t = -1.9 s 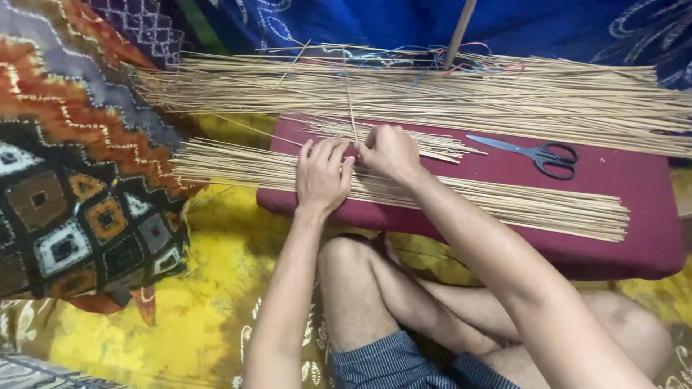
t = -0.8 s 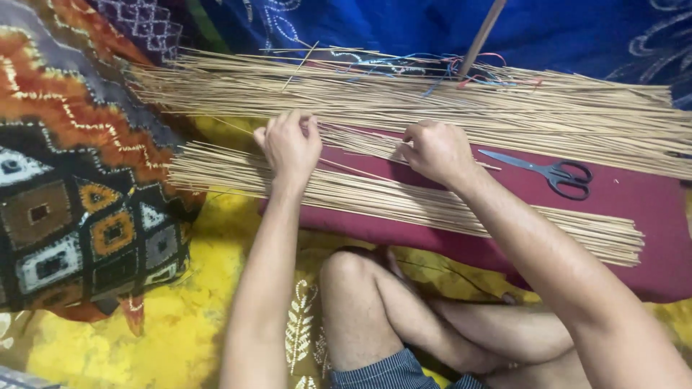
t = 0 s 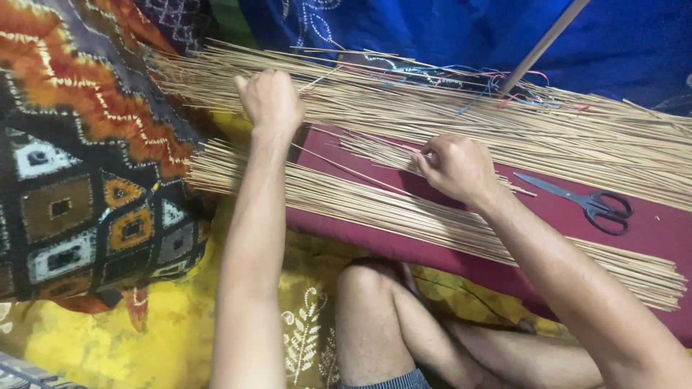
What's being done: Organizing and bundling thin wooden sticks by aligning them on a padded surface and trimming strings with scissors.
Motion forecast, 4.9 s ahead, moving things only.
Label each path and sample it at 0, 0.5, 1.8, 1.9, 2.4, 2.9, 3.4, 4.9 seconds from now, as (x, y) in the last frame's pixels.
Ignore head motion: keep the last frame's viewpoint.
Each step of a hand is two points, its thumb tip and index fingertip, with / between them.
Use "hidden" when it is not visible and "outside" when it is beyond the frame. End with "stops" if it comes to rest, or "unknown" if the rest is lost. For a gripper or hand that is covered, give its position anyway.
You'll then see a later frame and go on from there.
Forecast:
short thin wooden stick: (306, 88) (391, 183) (438, 194) (438, 191) hidden hidden hidden hidden
left hand: (283, 98)/(282, 101) (360, 178)/(360, 178) (402, 186)/(395, 185) (401, 186)/(394, 184) (413, 178)/(408, 174) (410, 172)/(408, 170) (408, 175)/(405, 173) (529, 268)/(535, 264)
right hand: (418, 155)/(429, 157) (419, 190)/(413, 182) (450, 200)/(456, 197) (452, 196)/(459, 192) (451, 195)/(457, 168) (471, 167)/(475, 164) (486, 160)/(493, 156) (571, 281)/(571, 278)

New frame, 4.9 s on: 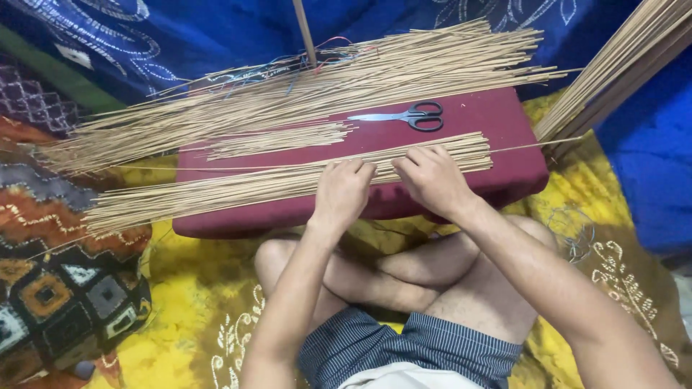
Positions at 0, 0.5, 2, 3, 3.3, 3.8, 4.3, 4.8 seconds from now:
long thin wooden stick: (319, 178) (290, 178) (287, 185) (264, 196) (263, 197) (261, 205) (269, 218) (310, 201)
left hand: (370, 175)/(373, 169) (366, 175)/(366, 157) (381, 169)/(378, 158) (370, 173)/(367, 181) (372, 175)/(370, 182) (375, 190)/(372, 195) (380, 203)/(382, 203) (371, 195)/(363, 198)
right hand: (399, 169)/(397, 166) (421, 163)/(421, 161) (484, 150)/(488, 145) (477, 155)/(491, 139) (478, 159)/(492, 144) (474, 169)/(503, 137) (406, 197)/(410, 198) (411, 196)/(415, 192)

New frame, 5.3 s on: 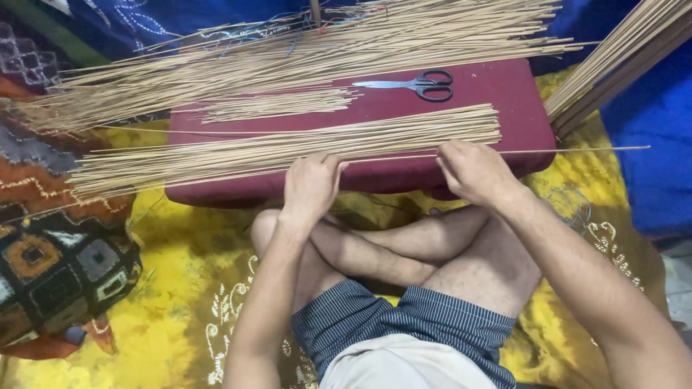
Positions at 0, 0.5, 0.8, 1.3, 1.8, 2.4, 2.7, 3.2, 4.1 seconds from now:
black-handled scissors: (412, 84) (412, 84) (412, 84) (412, 84) (412, 84) (412, 84) (412, 84) (412, 86) (413, 107)
long thin wooden stick: (346, 161) (444, 177) (477, 210) (510, 216) (499, 231) (434, 202) (427, 203) (408, 195) (413, 194)
left hand: (341, 168)/(336, 167) (344, 174)/(337, 173) (355, 180)/(351, 181) (337, 171)/(336, 172) (344, 182)/(344, 183) (353, 164)/(341, 155) (351, 148)/(361, 133) (349, 145)/(362, 140) (357, 139)/(370, 134)
right hand: (443, 163)/(446, 160) (433, 182)/(432, 182) (401, 194)/(399, 193) (427, 188)/(423, 187) (397, 195)/(390, 196) (408, 181)/(398, 183) (402, 184)/(393, 185) (435, 98)/(438, 90) (422, 137)/(457, 123)

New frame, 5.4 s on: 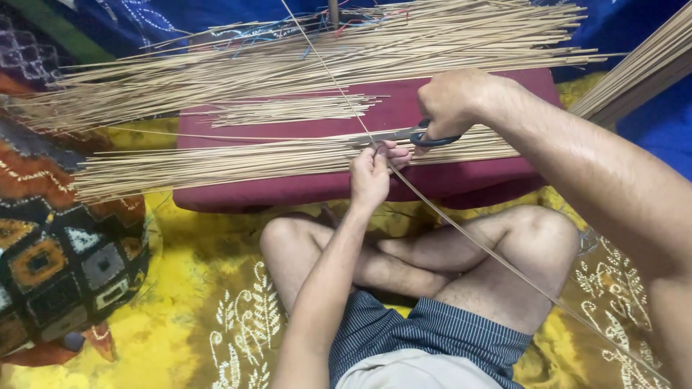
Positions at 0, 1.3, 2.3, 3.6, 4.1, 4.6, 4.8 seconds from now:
black-handled scissors: (409, 134) (435, 89) stops
long thin wooden stick: (443, 216) (478, 246) (494, 195) (376, 162) (327, 165) (304, 161) (301, 155)
left hand: (383, 148)/(394, 145) (372, 150)/(386, 145) (284, 135)/(297, 128) (393, 161)/(391, 160) (373, 163)/(367, 160) (395, 153)/(390, 154) (408, 147)/(401, 148)
right hand: (426, 141)/(456, 127) (456, 105)/(460, 88) (431, 174)/(431, 186) (432, 166)/(427, 163) (459, 155)/(463, 154) (516, 143)/(514, 136) (525, 138)/(523, 126)

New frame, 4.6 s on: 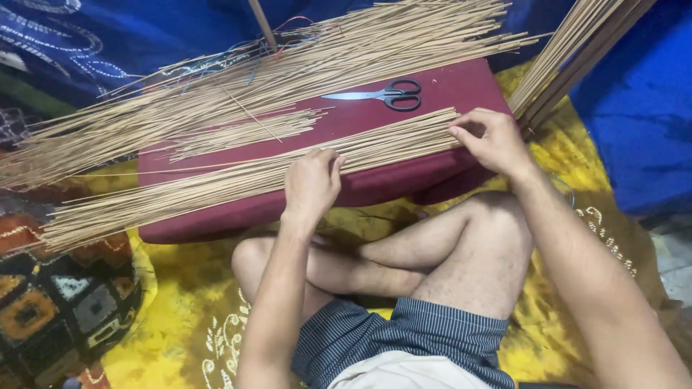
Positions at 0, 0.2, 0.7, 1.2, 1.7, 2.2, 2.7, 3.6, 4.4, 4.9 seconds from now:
short wooden stick offcut: (252, 115) (252, 115) (252, 115) (252, 115) (252, 115) (252, 115) (252, 115) (252, 115) (265, 128) hidden
left hand: (339, 163)/(336, 165) (352, 155)/(347, 157) (347, 150)/(341, 152) (344, 156)/(333, 151) (346, 166)/(334, 147) (346, 178)/(332, 151) (342, 177)/(328, 153) (252, 162)/(249, 160) (247, 163)/(246, 165) (247, 164)/(245, 165)
right hand: (457, 135)/(453, 129) (469, 128)/(465, 117) (466, 127)/(469, 117) (462, 129)/(465, 117) (474, 130)/(474, 116) (464, 158)/(467, 126) (463, 152)/(468, 127) (290, 154)/(297, 150) (285, 136)/(290, 117) (274, 139)/(273, 118)

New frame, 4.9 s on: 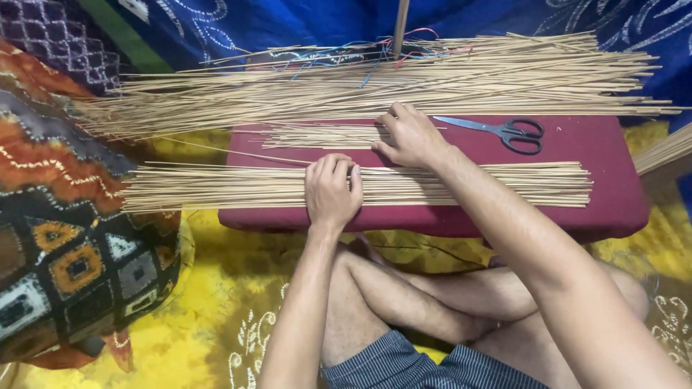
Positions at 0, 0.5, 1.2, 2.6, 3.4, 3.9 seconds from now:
long thin wooden stick: hidden hidden hidden (379, 211) (351, 201) (346, 199)
left hand: (355, 168)/(353, 169) (355, 168)/(353, 168) (354, 169)/(353, 165) (451, 213)/(457, 204) (425, 188)/(430, 185) (430, 199)/(428, 196)
right hand: (378, 146)/(382, 124) (393, 114)/(394, 104) (417, 96)/(418, 94) (481, 210)/(480, 206) (586, 198)/(585, 190) (586, 197)/(589, 189)

